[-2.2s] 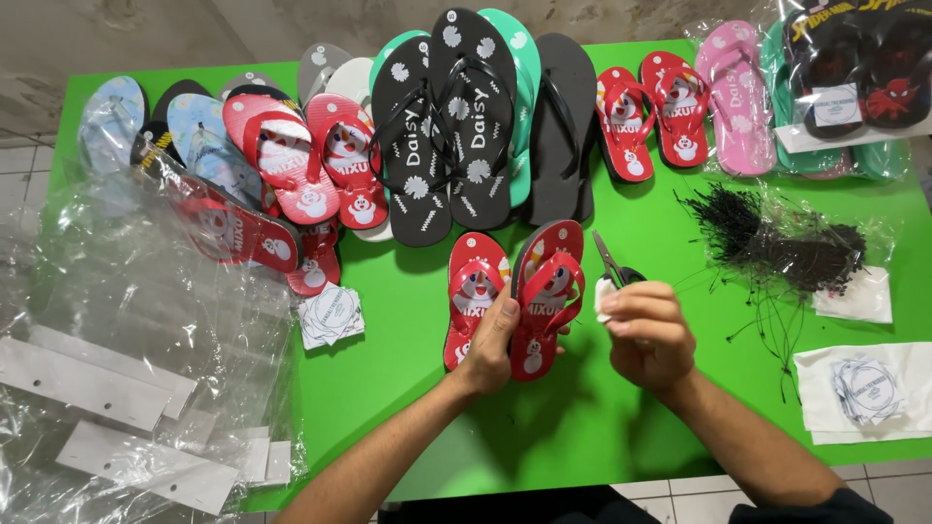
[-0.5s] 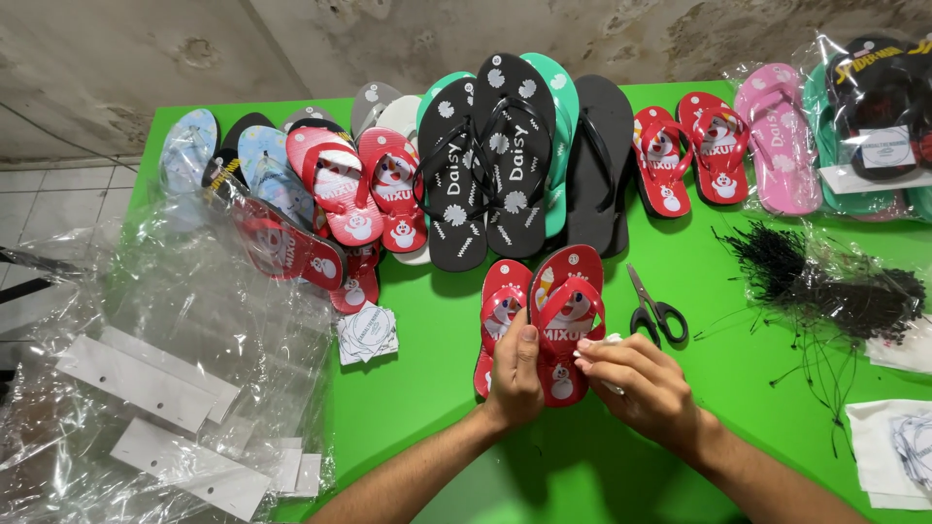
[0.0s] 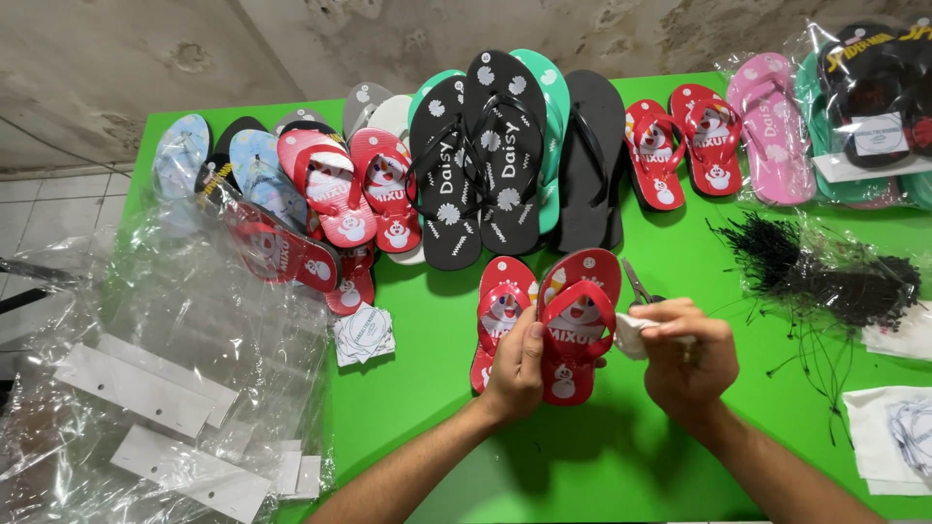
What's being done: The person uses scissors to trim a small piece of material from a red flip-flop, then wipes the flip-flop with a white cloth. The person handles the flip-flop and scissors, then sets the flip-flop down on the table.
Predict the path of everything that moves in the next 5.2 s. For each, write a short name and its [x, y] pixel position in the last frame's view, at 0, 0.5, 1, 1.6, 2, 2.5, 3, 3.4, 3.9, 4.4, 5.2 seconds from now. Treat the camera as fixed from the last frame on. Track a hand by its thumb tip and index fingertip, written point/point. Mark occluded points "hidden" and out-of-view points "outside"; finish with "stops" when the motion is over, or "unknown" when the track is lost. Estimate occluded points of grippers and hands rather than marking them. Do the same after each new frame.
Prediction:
red Mixue flip-flop: [577, 325] [589, 332] [581, 317] [583, 325] [578, 323] [572, 322] [580, 325] [573, 325] [554, 310] [552, 309] [547, 307]
small crumpled white cloth: [631, 333] [629, 313] [626, 314] [613, 341] [598, 343] [602, 341] [641, 297] [609, 304] [594, 325] [563, 340] [560, 360]
left hand: [540, 322]/[571, 313] [554, 330]/[580, 319] [543, 323]/[567, 302] [541, 319]/[567, 301] [537, 320]/[564, 307] [529, 314]/[560, 303] [546, 326]/[565, 301] [536, 323]/[557, 296] [516, 325]/[533, 299] [513, 318]/[529, 292] [509, 317]/[523, 291]
right hand: [648, 329]/[662, 339] [633, 357]/[623, 295] [599, 318]/[616, 295] [598, 338]/[633, 318] [618, 337]/[614, 327] [591, 368]/[613, 335] [643, 302]/[654, 283] [607, 312]/[610, 293] [589, 331]/[591, 318] [559, 348]/[554, 337] [553, 367]/[549, 361]

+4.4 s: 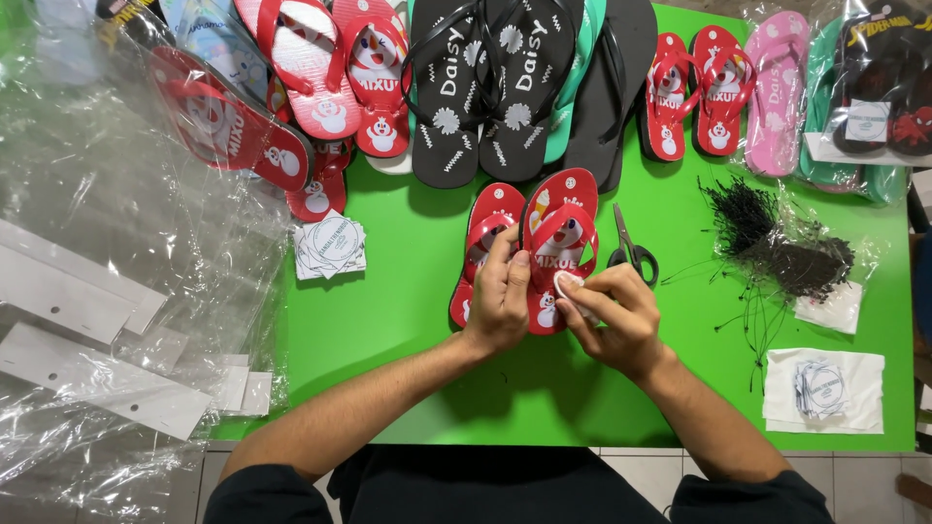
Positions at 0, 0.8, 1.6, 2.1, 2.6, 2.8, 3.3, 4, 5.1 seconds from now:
red Mixue flip-flop: [558, 252] [552, 249] [559, 251] [568, 253] [561, 251] [569, 254] [565, 263] [580, 287] [585, 293]
small crumpled white cloth: [569, 287] [562, 307] [541, 324] [545, 301] [563, 320] [556, 296] [632, 276] [623, 245] [600, 261]
left hand: [514, 257]/[534, 230] [509, 255]/[526, 228] [515, 256]/[531, 227] [528, 262]/[542, 231] [520, 255]/[538, 232] [526, 259]/[544, 235] [521, 261]/[544, 246] [550, 277]/[575, 245] [566, 297]/[587, 261]
right hand: [562, 294]/[560, 282] [553, 314]/[550, 307] [539, 332]/[537, 330] [544, 311]/[543, 306] [570, 332]/[561, 327] [561, 309]/[555, 299] [643, 285]/[630, 271] [622, 248]/[624, 233] [612, 257]/[597, 255]

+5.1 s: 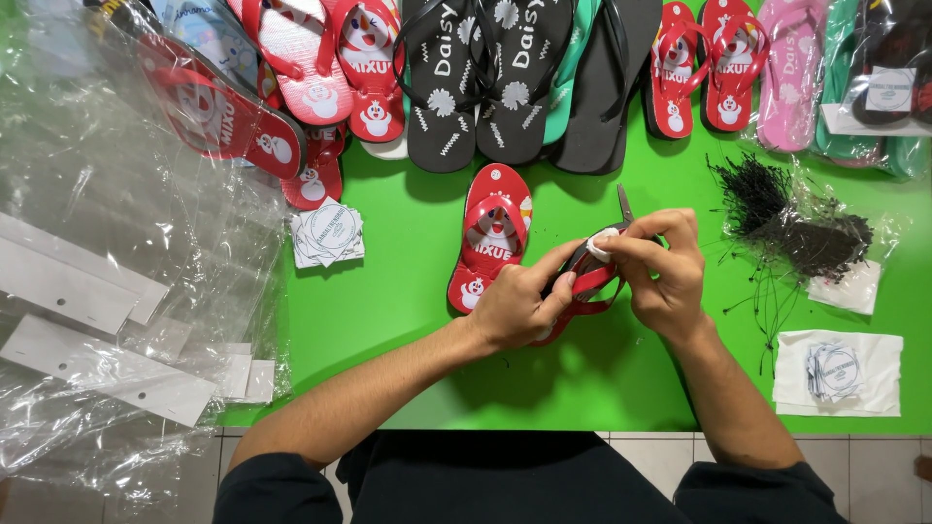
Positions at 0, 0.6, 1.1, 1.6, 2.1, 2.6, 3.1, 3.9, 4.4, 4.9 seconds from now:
red Mixue flip-flop: [588, 278] [588, 274] [585, 278] [589, 272] [589, 275] [578, 270] [586, 281] [569, 266] [564, 266] [561, 262]
small crumpled white cloth: [603, 245] [633, 230] [611, 235] [646, 238] [657, 240] [675, 242] [670, 250] [591, 303] [602, 276] [594, 299]
left hand: [568, 282]/[590, 245] [566, 280]/[585, 241] [567, 283]/[589, 244] [560, 283]/[583, 245] [554, 283]/[577, 247] [528, 260]/[553, 230] [560, 268]/[570, 237] [544, 238]/[571, 230] [543, 237]/[570, 229] [534, 235]/[563, 227]
right hand: [616, 240]/[600, 239] [626, 232]/[624, 214] [616, 242]/[605, 228] [639, 237]/[641, 215] [647, 237]/[651, 222] [676, 241]/[668, 226] [665, 251]/[659, 231] [588, 313]/[582, 311] [593, 281]/[597, 267] [594, 310]/[583, 305]

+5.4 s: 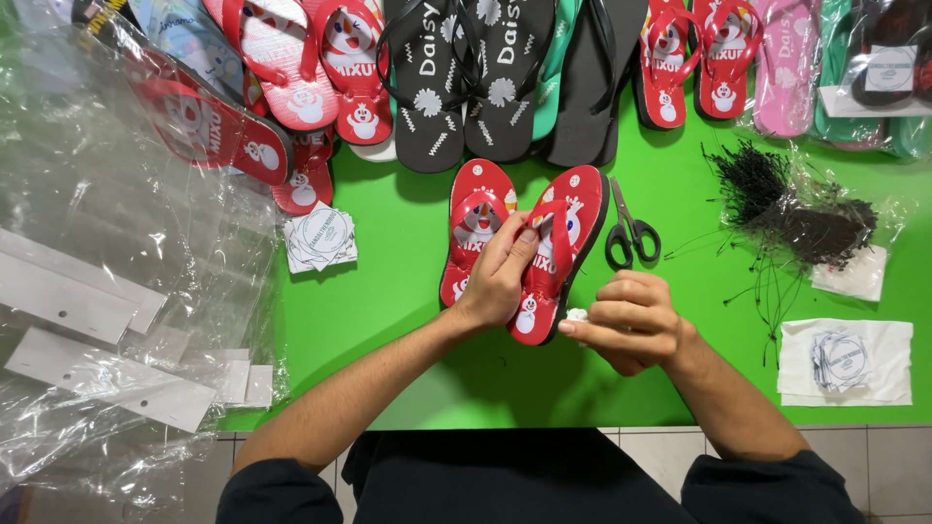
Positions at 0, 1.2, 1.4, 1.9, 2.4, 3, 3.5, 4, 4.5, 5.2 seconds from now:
small crumpled white cloth: [577, 319] [634, 238] [633, 233] [637, 233] [663, 240] [632, 259] [618, 266] [618, 264] [603, 279] [569, 318]
left hand: [527, 230]/[555, 221] [531, 237]/[558, 225] [533, 236]/[560, 224] [531, 232]/[558, 220] [543, 247]/[564, 228] [544, 245]/[566, 227] [529, 237]/[555, 222] [531, 236]/[556, 224] [529, 235]/[554, 223] [525, 231]/[551, 219]
right hand: [584, 332]/[566, 330] [626, 253]/[651, 232] [619, 248]/[661, 221] [637, 238]/[656, 229] [647, 246]/[689, 217] [628, 269]/[639, 252] [626, 268]/[626, 258] [627, 264]/[625, 258] [613, 277]/[606, 276] [585, 315]/[566, 324]

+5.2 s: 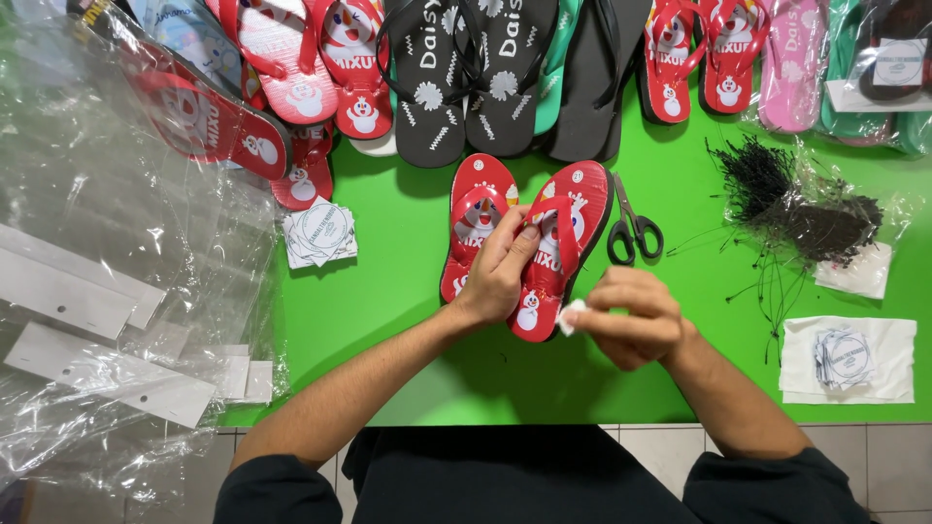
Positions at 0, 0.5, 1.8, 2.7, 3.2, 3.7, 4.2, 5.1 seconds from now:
red Mixue flip-flop: [558, 249] [557, 247] [535, 215] [527, 222] [539, 220] [556, 237] [567, 245] [566, 239]
small crumpled white cloth: [572, 314] [580, 292] [607, 233] [631, 248] [647, 222] [646, 241] [606, 285] [619, 274]
left hand: [527, 226]/[554, 215] [528, 225]/[555, 213] [553, 265]/[548, 197] [553, 275]/[531, 199] [458, 239]/[516, 208] [544, 288]/[539, 211] [570, 297]/[566, 217] [573, 297]/[566, 203]
right hand: [588, 312]/[569, 321] [596, 285]/[576, 288] [612, 239]/[605, 222] [625, 250]/[635, 234] [641, 223]/[648, 216] [638, 244]/[656, 235] [604, 281]/[591, 286] [618, 274]/[618, 269]

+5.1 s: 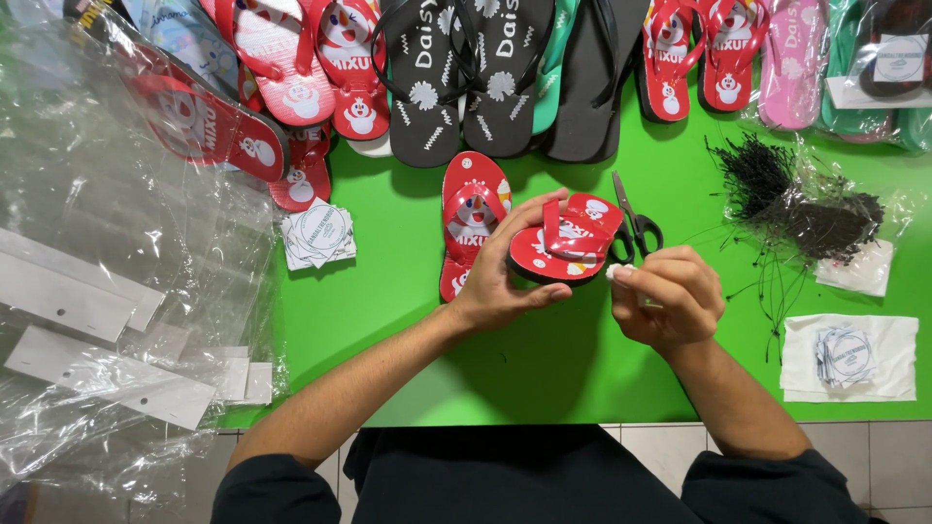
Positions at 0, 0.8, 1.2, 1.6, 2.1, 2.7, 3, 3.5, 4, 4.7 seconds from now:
small crumpled white cloth: [619, 274] [607, 276] [631, 251] [643, 242] [633, 243] [652, 221] [656, 210] [642, 233] [618, 284] [630, 290]
left hand: [572, 297]/[565, 202] [560, 293]/[564, 207] [549, 286]/[560, 202] [526, 282]/[553, 201] [521, 278]/[548, 200] [499, 275]/[545, 200] [494, 272]/[544, 202] [532, 296]/[545, 201] [579, 311]/[563, 202] [569, 329]/[566, 207]
right hand: [618, 274]/[617, 269] [601, 276]/[601, 273] [631, 245]/[624, 239] [635, 228]/[628, 223] [626, 233]/[619, 229] [642, 214]/[641, 205] [656, 198]/[654, 194] [643, 223]/[643, 218] [605, 278]/[610, 279] [622, 292]/[628, 287]

